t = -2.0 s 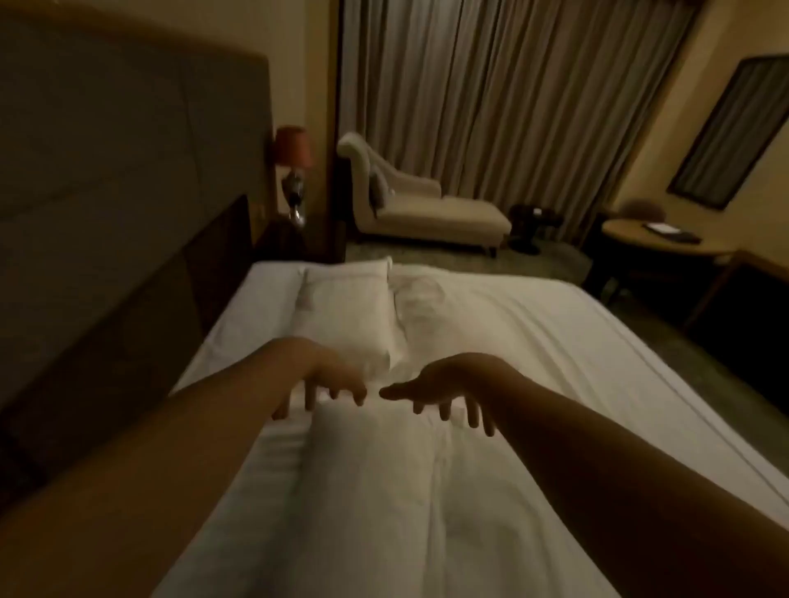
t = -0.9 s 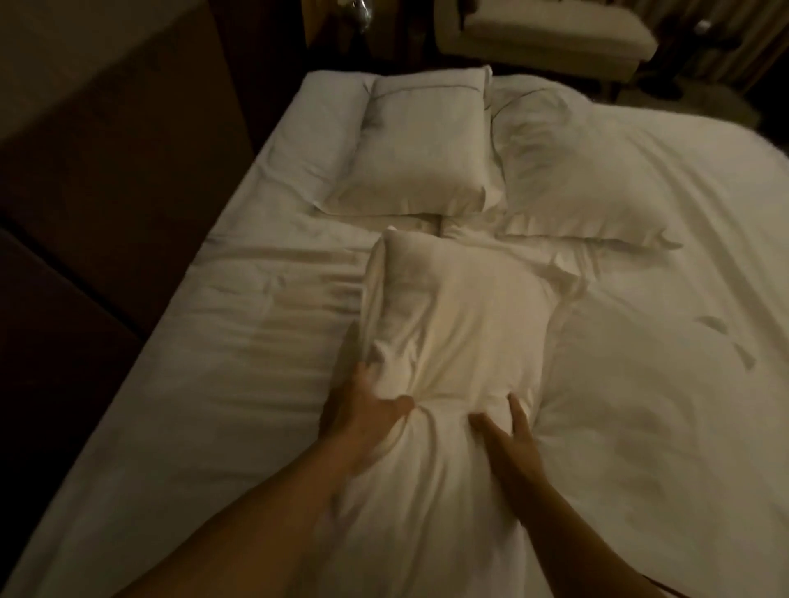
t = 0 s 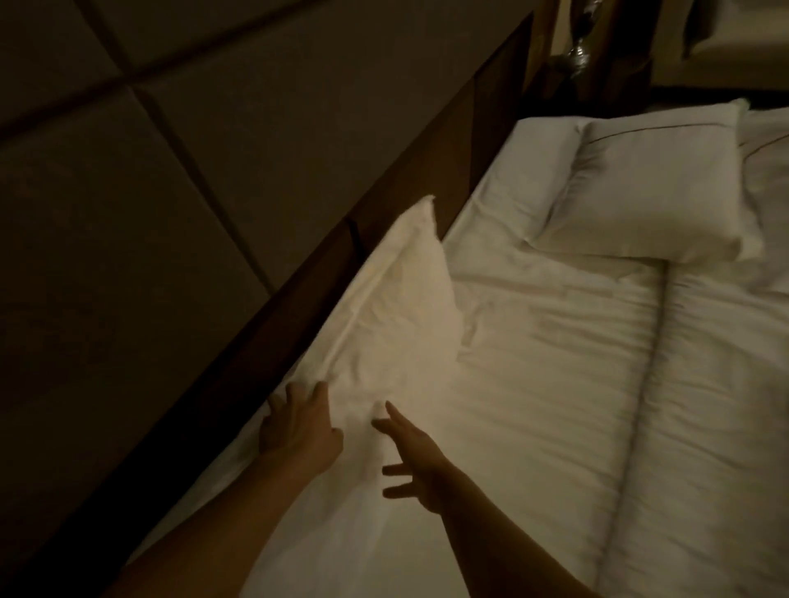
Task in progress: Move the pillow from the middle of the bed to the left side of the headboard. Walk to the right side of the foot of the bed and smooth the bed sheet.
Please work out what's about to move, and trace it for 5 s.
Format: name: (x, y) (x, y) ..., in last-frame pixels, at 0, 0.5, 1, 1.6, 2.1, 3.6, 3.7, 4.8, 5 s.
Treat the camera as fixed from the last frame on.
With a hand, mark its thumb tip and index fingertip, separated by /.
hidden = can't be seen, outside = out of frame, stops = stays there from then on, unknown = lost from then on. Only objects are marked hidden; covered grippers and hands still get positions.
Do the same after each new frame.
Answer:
white pillow: (357, 401) (325, 371) stops
white pillow with dark stripe: outside outside outside outside (537, 449) hidden hidden hidden hidden
left hand: (336, 425)/(323, 381) outside outside outside (566, 406)/(539, 340) unknown
right hand: (373, 416)/(387, 405) outside outside outside (613, 460)/(568, 475) unknown

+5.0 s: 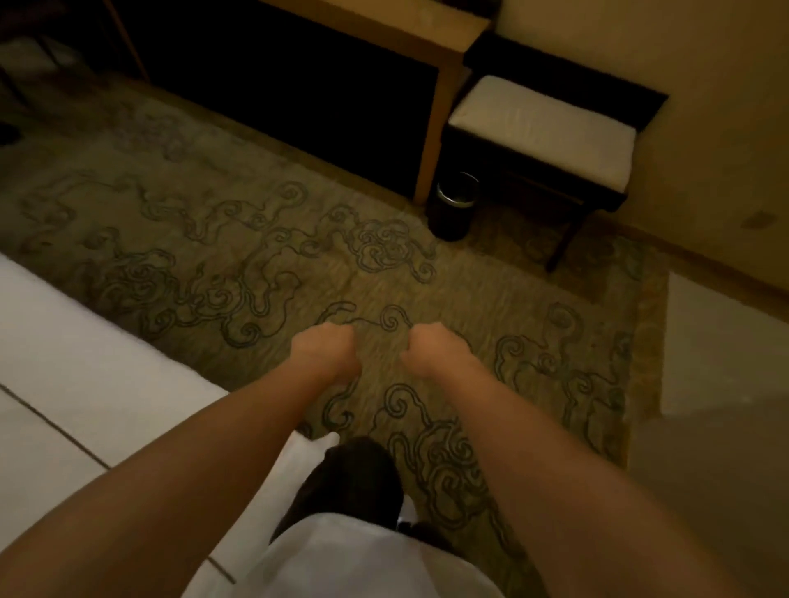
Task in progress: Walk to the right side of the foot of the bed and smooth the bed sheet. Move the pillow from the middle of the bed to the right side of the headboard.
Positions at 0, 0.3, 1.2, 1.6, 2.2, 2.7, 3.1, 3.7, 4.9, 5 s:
left hand: (354, 355)/(343, 349) (297, 247)/(288, 251) outside outside outside outside outside outside outside outside
right hand: (404, 349)/(413, 348) (330, 231)/(339, 234) (25, 25)/(34, 36) outside outside outside outside outside outside outside

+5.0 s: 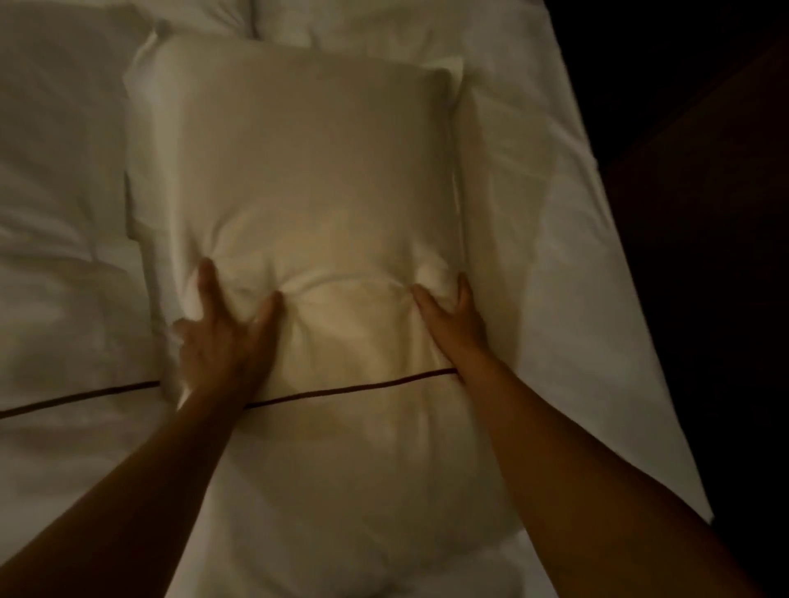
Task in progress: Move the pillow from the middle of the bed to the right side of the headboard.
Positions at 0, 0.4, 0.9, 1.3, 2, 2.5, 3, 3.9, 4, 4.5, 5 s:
white pillow with dark stripe: (333, 290) (414, 285) outside outside outside outside stops
white pillow with dark stripe: (68, 358) (68, 358) hidden hidden outside outside outside (785, 419) outside outside (734, 378)
left hand: (276, 292)/(198, 261) (307, 257)/(251, 253) (709, 231)/(652, 228) (684, 240)/(650, 226) outside outside (102, 255)/(165, 258) (664, 365)/(602, 324) (704, 364)/(634, 322) unknown
right hand: (414, 286)/(458, 274) (524, 178)/(548, 130) outside outside outside/(14, 288) outside unknown

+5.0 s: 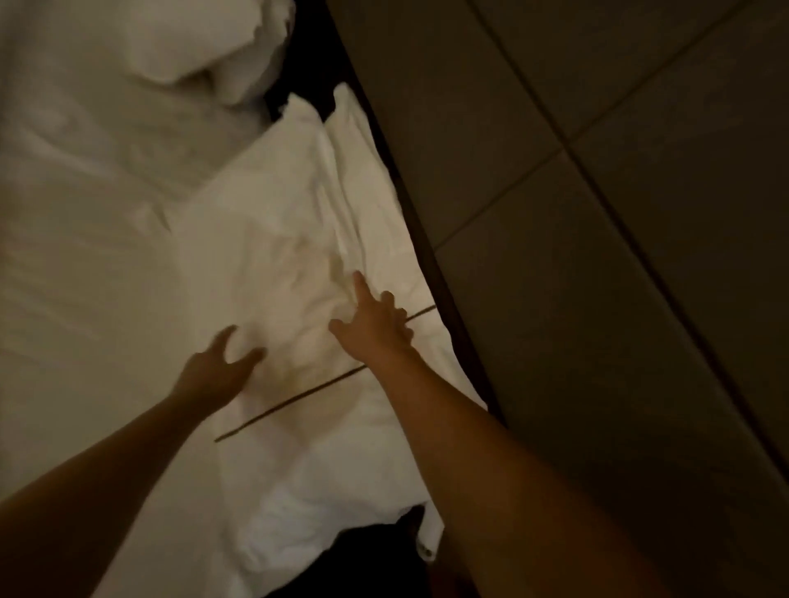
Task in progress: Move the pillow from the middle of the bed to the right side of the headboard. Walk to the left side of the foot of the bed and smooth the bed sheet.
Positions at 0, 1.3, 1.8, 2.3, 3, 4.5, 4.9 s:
white pillow with dark stripe: (296, 333) (303, 317) (300, 295) (306, 286) (309, 300) stops
left hand: (265, 345)/(236, 330) (285, 361)/(247, 349) (269, 328)/(243, 316) (296, 306)/(273, 310) (237, 372)/(214, 358) unknown
right hand: (330, 320)/(359, 271) (365, 317)/(358, 285) (349, 272)/(355, 244) (337, 280)/(348, 273) (286, 362)/(305, 353) unknown

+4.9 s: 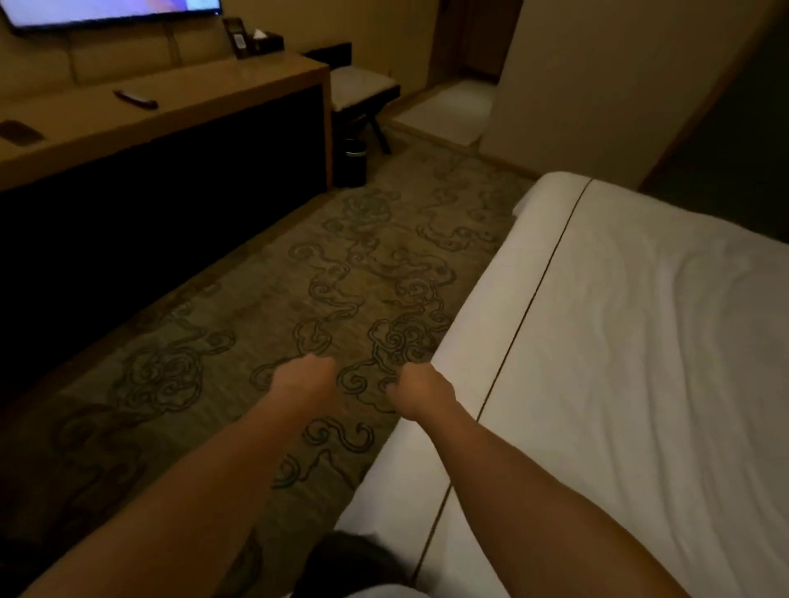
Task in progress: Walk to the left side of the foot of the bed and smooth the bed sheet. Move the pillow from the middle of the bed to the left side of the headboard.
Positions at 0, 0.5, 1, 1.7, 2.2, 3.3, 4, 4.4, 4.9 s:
left hand: (339, 389)/(328, 385) (340, 256)/(337, 258) (379, 186)/(374, 191) (455, 129)/(453, 133) (510, 107)/(506, 110) (692, 128)/(689, 131) outside outside outside
right hand: (393, 386)/(405, 397) (366, 264)/(372, 274) (390, 191)/(395, 199) (464, 135)/(466, 143) (516, 116)/(520, 123) (689, 137)/(687, 140) outside outside outside

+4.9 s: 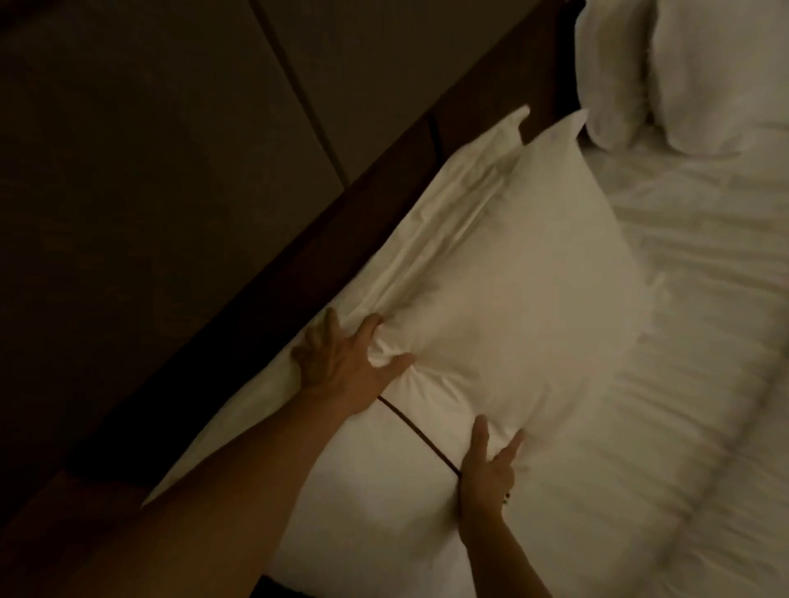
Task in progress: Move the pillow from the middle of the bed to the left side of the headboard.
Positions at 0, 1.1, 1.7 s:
white pillow with dark stripe: (462, 358) (476, 300) (476, 323)
left hand: (413, 357)/(378, 317) (405, 248)/(396, 244) (380, 340)/(377, 314)
right hand: (485, 417)/(521, 433) (483, 313)/(469, 331) (470, 359)/(467, 366)

